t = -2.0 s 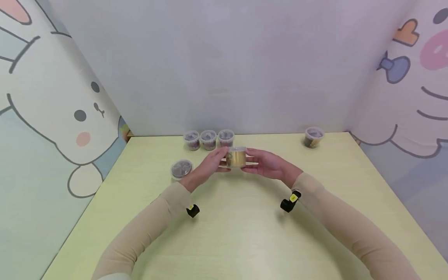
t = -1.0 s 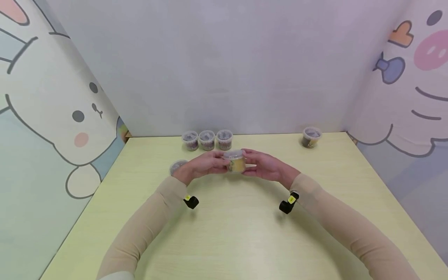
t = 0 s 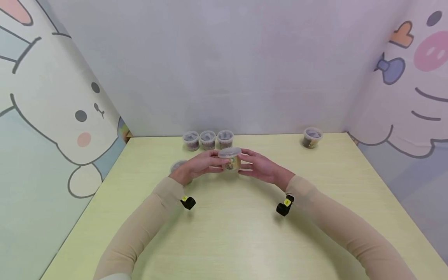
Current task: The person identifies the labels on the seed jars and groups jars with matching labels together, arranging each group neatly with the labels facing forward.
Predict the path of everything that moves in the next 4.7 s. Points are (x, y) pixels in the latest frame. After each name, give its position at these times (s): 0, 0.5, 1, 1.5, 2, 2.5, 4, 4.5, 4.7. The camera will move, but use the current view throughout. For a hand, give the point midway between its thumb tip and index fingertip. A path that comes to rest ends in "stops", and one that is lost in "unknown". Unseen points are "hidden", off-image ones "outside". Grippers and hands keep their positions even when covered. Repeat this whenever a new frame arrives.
seed jar with pale yellow label: (230, 159) (231, 161) (229, 162) (225, 163) (217, 163) (209, 168) (204, 172) stops
left hand: (228, 159) (227, 159) (225, 160) (221, 162) (211, 163) (201, 169) (196, 173) (195, 171) (194, 166)
right hand: (239, 153) (239, 153) (237, 154) (234, 155) (223, 160) (214, 165) (206, 168) (206, 166) (212, 164)

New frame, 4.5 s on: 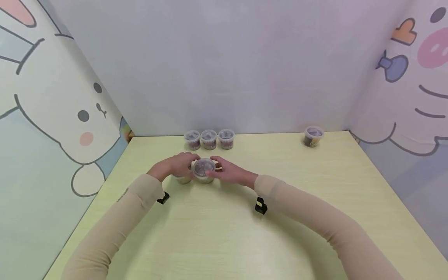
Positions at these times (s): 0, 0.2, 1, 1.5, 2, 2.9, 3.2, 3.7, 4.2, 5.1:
seed jar with orange label: (313, 136) (313, 136) (313, 136) (313, 136) (310, 138) (307, 138) (306, 139) (304, 140) (301, 143) (278, 150)
left hand: (196, 170) (195, 165) (271, 144) (299, 138) (306, 135) (303, 134) (302, 135) (301, 137) (298, 140) (274, 145)
right hand: (207, 165) (212, 163) (299, 127) (313, 129) (318, 131) (318, 132) (317, 133) (315, 134) (312, 136) (286, 141)

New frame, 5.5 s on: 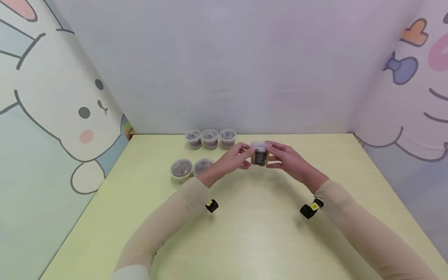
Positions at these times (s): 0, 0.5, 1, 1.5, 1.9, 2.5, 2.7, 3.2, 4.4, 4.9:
seed jar with orange label: (260, 154) (241, 160) (235, 162) (235, 163) (235, 163) (237, 164) (238, 164) (236, 166) stops
left hand: (254, 150) (234, 156) (228, 160) stops
right hand: (267, 144) (246, 149) (239, 151) (240, 153) (242, 155) (241, 161) stops

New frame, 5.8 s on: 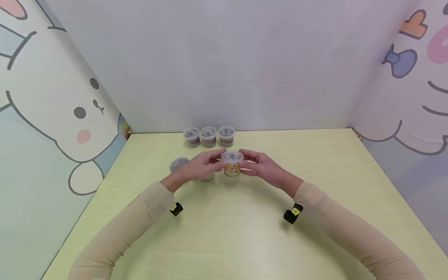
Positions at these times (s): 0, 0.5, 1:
left hand: (226, 157) (224, 166) (223, 166)

